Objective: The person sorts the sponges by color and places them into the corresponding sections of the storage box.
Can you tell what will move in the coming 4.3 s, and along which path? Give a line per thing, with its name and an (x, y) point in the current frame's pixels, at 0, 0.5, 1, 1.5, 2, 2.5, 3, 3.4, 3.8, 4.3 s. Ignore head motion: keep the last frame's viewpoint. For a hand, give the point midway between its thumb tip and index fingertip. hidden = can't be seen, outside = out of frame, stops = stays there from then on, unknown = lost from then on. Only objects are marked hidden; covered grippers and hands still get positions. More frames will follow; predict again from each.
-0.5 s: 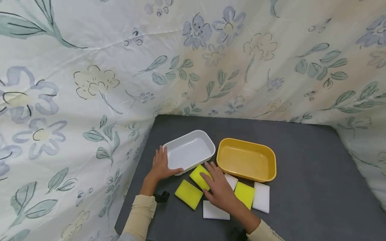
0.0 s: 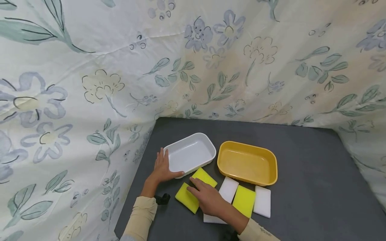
yellow sponge: (188, 197) (187, 197) (186, 199) (187, 201) (186, 200) (189, 178) (187, 168) (184, 161) (183, 159) (181, 160)
right hand: (193, 196) (190, 203) (188, 206) (184, 208) (184, 204) (187, 181) (184, 169) (183, 167) stops

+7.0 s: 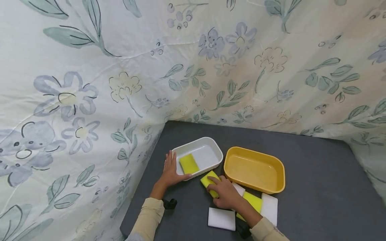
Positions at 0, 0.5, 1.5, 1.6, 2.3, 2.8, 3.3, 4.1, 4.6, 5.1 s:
yellow sponge: (212, 183) (209, 182) (212, 170) (213, 169) (210, 163) (208, 160) (206, 158) (207, 156) (203, 157) (196, 161)
right hand: (212, 196) (210, 194) (211, 179) (211, 177) (210, 170) (210, 167) (207, 163) (206, 162) (201, 165) (194, 169)

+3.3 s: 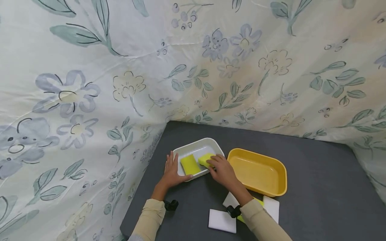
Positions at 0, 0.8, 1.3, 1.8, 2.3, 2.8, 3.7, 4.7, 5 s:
yellow sponge: (208, 161) (208, 158) (204, 159) (197, 163) stops
yellow sponge: (252, 208) (252, 208) (252, 208) (252, 208) (252, 208) (252, 208) (259, 224) stops
right hand: (209, 165) (208, 165) (203, 167) (195, 172) (196, 176) (207, 182) (245, 212) (250, 217) (252, 215)

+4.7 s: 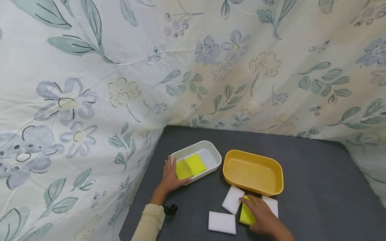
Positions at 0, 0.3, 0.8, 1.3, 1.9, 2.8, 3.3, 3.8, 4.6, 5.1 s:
yellow sponge: (249, 212) (249, 211) (243, 212) (228, 204) (224, 190) (215, 172) (215, 167) (213, 164) (210, 161) (209, 161)
right hand: (247, 215) (249, 213) (243, 217) (231, 210) (227, 196) (218, 177) (215, 171) (214, 167) stops

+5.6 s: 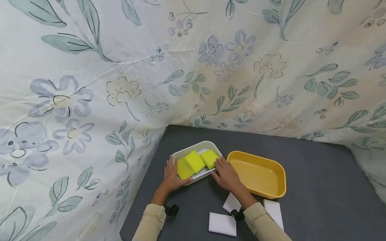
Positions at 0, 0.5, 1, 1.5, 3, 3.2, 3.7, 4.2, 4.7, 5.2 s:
right hand: (214, 169) (211, 170) (206, 171) (203, 166) (222, 160) (256, 161) (272, 169) stops

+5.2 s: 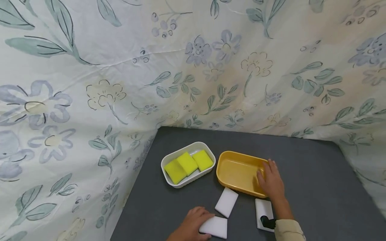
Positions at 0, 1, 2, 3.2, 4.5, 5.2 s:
white sponge: (213, 227) (220, 228) (222, 181) (228, 180) (229, 175) (230, 177)
left hand: (215, 226) (222, 229) (226, 186) (234, 184) (233, 182) (234, 202)

